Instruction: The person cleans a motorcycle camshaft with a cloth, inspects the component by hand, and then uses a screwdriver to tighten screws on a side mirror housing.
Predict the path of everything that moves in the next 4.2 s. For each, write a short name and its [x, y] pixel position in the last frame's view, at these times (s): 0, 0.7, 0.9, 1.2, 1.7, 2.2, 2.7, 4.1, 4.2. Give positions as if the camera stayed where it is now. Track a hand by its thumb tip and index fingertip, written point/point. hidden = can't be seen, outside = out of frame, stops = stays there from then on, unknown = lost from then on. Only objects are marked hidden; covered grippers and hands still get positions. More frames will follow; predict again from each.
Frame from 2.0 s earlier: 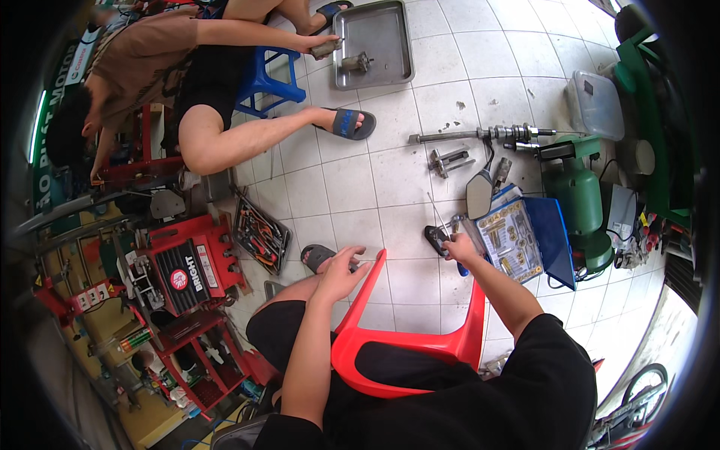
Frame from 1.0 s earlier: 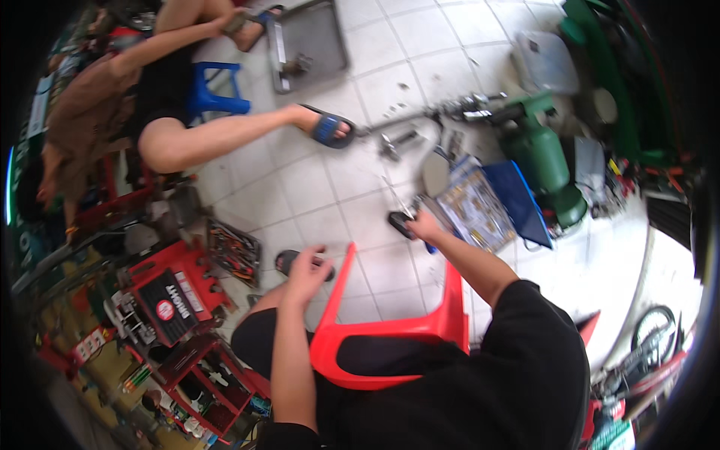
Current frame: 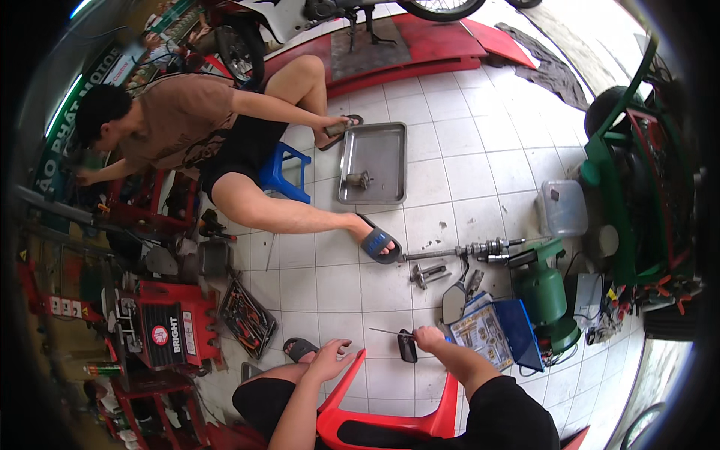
long blue-handled screwdriver: [407, 335] hidden hidden hidden [413, 215] [375, 341] [373, 323] [409, 307] [408, 310]
black motorcycle side mirror: [407, 345] hidden hidden hidden [369, 214] [351, 362] [343, 359] [357, 365] [357, 369]
left hand: [355, 356]/[349, 343] [351, 346]/[344, 334] [351, 343]/[345, 330] [352, 338]/[344, 326] [349, 344]/[342, 332] [353, 347]/[353, 337] [343, 331]/[350, 336] [356, 331]/[362, 326] [355, 334]/[361, 328]

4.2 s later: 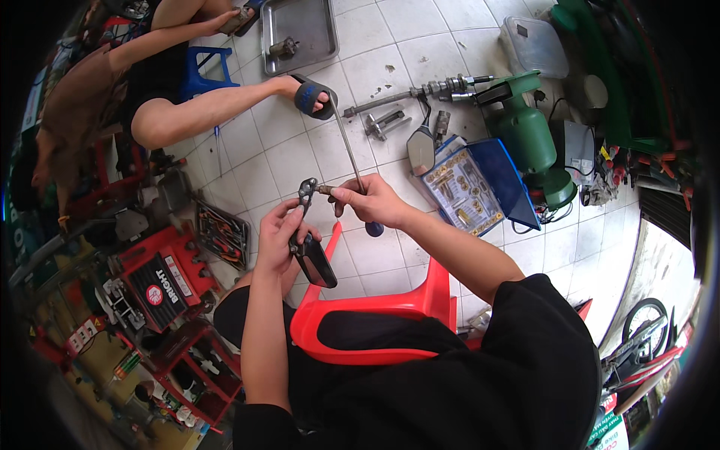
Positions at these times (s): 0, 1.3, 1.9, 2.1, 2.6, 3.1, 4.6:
long blue-handled screwdriver: [353, 164] [197, 333] [189, 326] [210, 340] [199, 329] [184, 325] [201, 338]
black motorcycle side mirror: [312, 250] [231, 360] [217, 350] [225, 352] [227, 352] [223, 350] [213, 342]
left hand: [296, 208]/[305, 200] [211, 362]/[214, 351] [210, 356]/[211, 346] [216, 355]/[216, 345] [214, 355]/[214, 348] [206, 353]/[206, 343] [220, 345]/[210, 348]
right hand: [334, 192]/[332, 200] [216, 347]/[212, 338] [210, 346]/[212, 339] [213, 347]/[209, 343] [211, 348]/[214, 341] [202, 343]/[206, 335] [213, 341]/[203, 336]

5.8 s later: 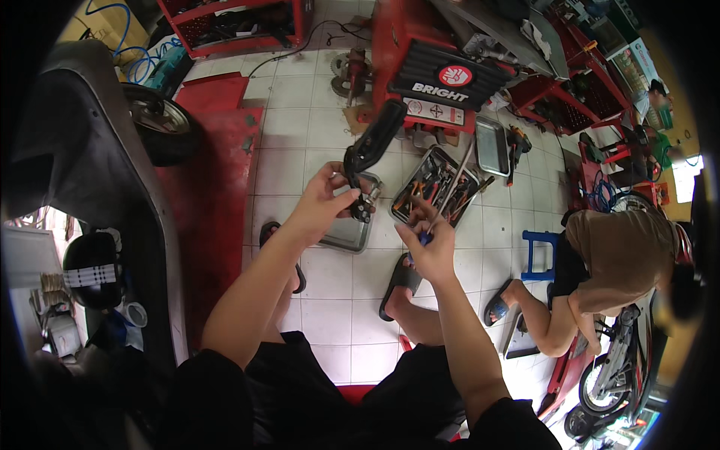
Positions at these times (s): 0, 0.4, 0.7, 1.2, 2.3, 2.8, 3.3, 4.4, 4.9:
long blue-handled screwdriver: [447, 199] [410, 220] [412, 227] [394, 218] [382, 225] [387, 226] [381, 222] [339, 214] [327, 228]
black motorcycle side mirror: [372, 142] [334, 142] [321, 142] [361, 146] [354, 147] [349, 132] [335, 143] [320, 146] [267, 126]
left hand: [357, 191]/[353, 168] [316, 172]/[325, 167] [309, 169]/[319, 168] [311, 164]/[329, 164] [310, 164]/[317, 158] [308, 157]/[302, 159] [287, 157]/[283, 158] [270, 156]/[275, 155] [235, 152]/[237, 153]
right hand: [398, 231]/[410, 204] [404, 226]/[398, 219] [402, 237]/[401, 217] [420, 265]/[412, 228] [422, 268]/[408, 239] [425, 246]/[420, 235] [400, 247]/[412, 234] [355, 243]/[364, 227] [353, 254]/[360, 238]

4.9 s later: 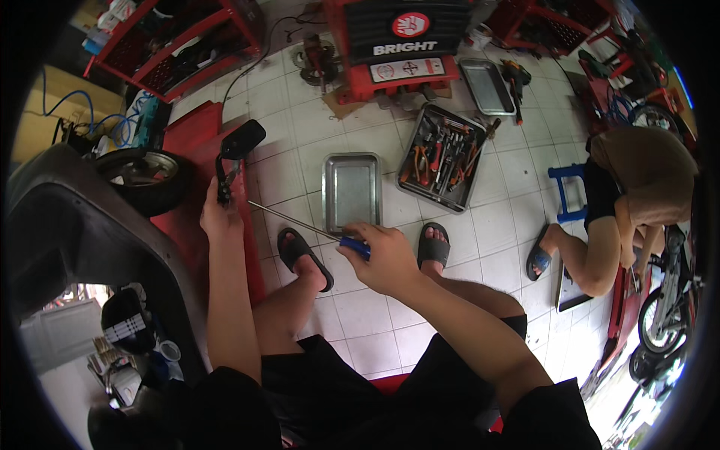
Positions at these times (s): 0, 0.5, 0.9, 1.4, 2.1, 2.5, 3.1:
long blue-handled screwdriver: [313, 228] [325, 240] [351, 230] [379, 173] [405, 174] [397, 171] [382, 154]
black motorcycle side mirror: [238, 144] [222, 151] [229, 147] [292, 114] [319, 125] [323, 114] [284, 106]
left hand: [216, 180]/[219, 179] [201, 188]/[207, 187] [208, 183]/[213, 183] [265, 174]/[249, 169] [299, 193]/[272, 173] [286, 188]/[256, 165] [272, 181]/[281, 157]
right hand: [346, 248]/[351, 229] [356, 255]/[360, 239] [378, 243]/[383, 228] [403, 215]/[408, 195] [402, 207]/[405, 186] [398, 209]/[402, 187] [395, 211]/[402, 187]

